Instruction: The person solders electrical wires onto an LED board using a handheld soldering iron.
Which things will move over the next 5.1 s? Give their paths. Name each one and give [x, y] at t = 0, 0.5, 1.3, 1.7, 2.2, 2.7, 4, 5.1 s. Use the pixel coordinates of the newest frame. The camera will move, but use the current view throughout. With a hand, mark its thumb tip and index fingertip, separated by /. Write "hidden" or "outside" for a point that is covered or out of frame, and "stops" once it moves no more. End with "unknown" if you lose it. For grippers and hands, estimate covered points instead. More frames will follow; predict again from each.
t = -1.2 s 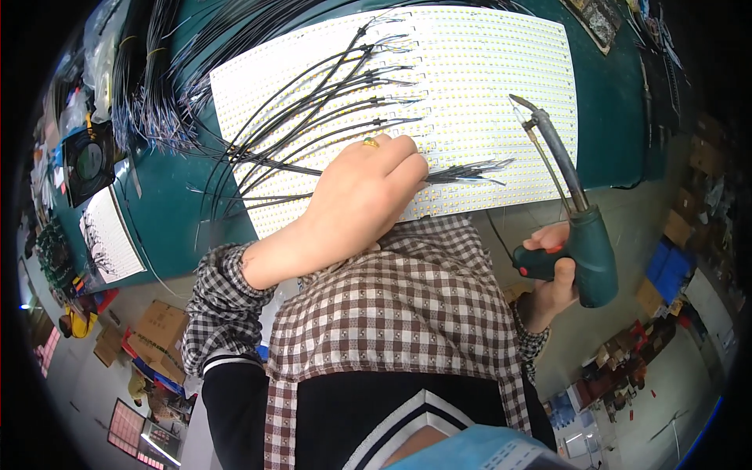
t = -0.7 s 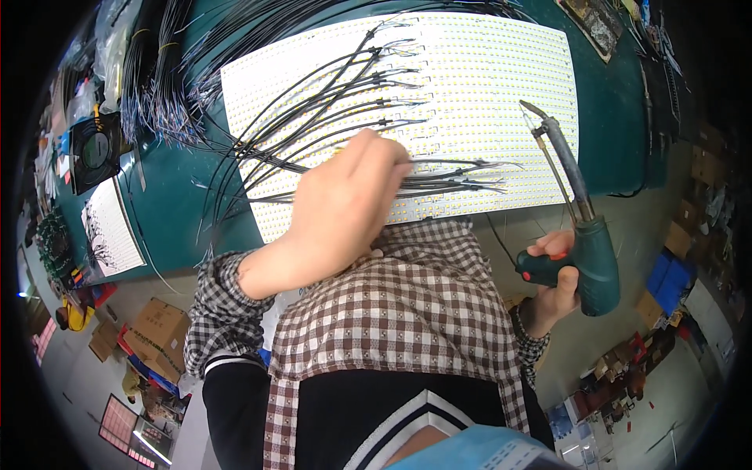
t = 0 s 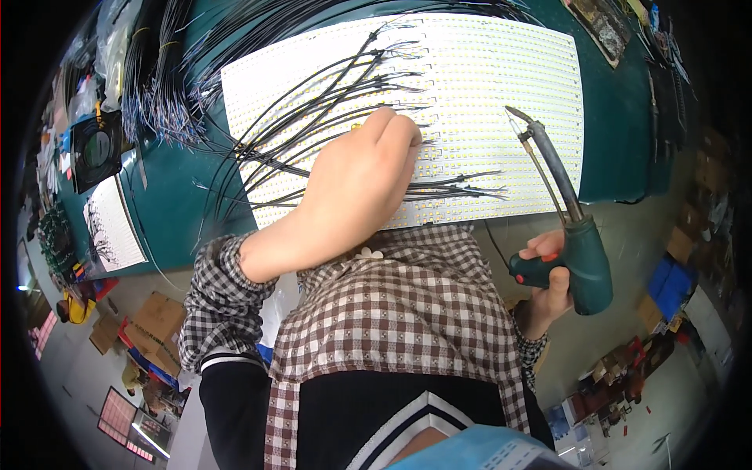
green soldering gun: [579, 236] [565, 238] [555, 243] [550, 245] [549, 246] [549, 246] [551, 244] [528, 246]
left hand: [411, 154]/[410, 146] [410, 149]/[404, 143] [411, 150]/[403, 144] [412, 150]/[405, 145] [409, 151]/[402, 146] [405, 140]/[400, 141] [410, 153]/[401, 147] [415, 149]/[402, 145]
right hand: [557, 278]/[551, 237] [541, 279]/[537, 235] [532, 281]/[528, 238] [528, 284]/[523, 241] [529, 284]/[520, 243] [527, 284]/[522, 242] [528, 281]/[522, 240] [489, 283]/[511, 242]

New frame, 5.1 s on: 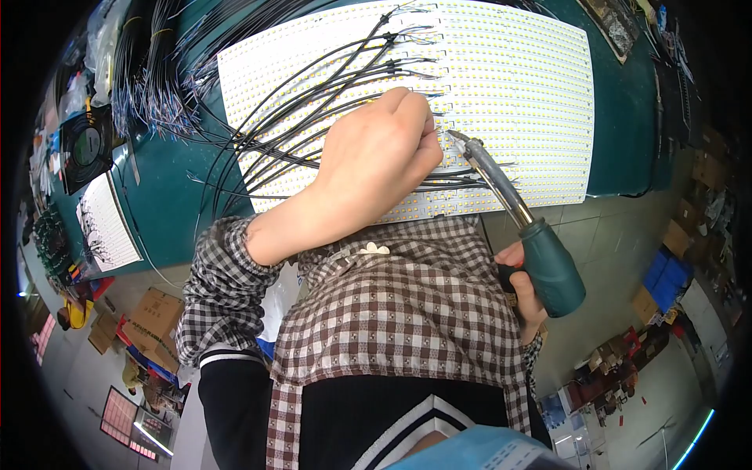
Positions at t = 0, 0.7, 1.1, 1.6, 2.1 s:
green soldering gun: [538, 239] [531, 235] [541, 238] [555, 238] [560, 235]
right hand: [500, 276]/[521, 234] [494, 273]/[519, 230] [518, 273]/[513, 250] [534, 273]/[524, 233] [539, 270]/[529, 231]

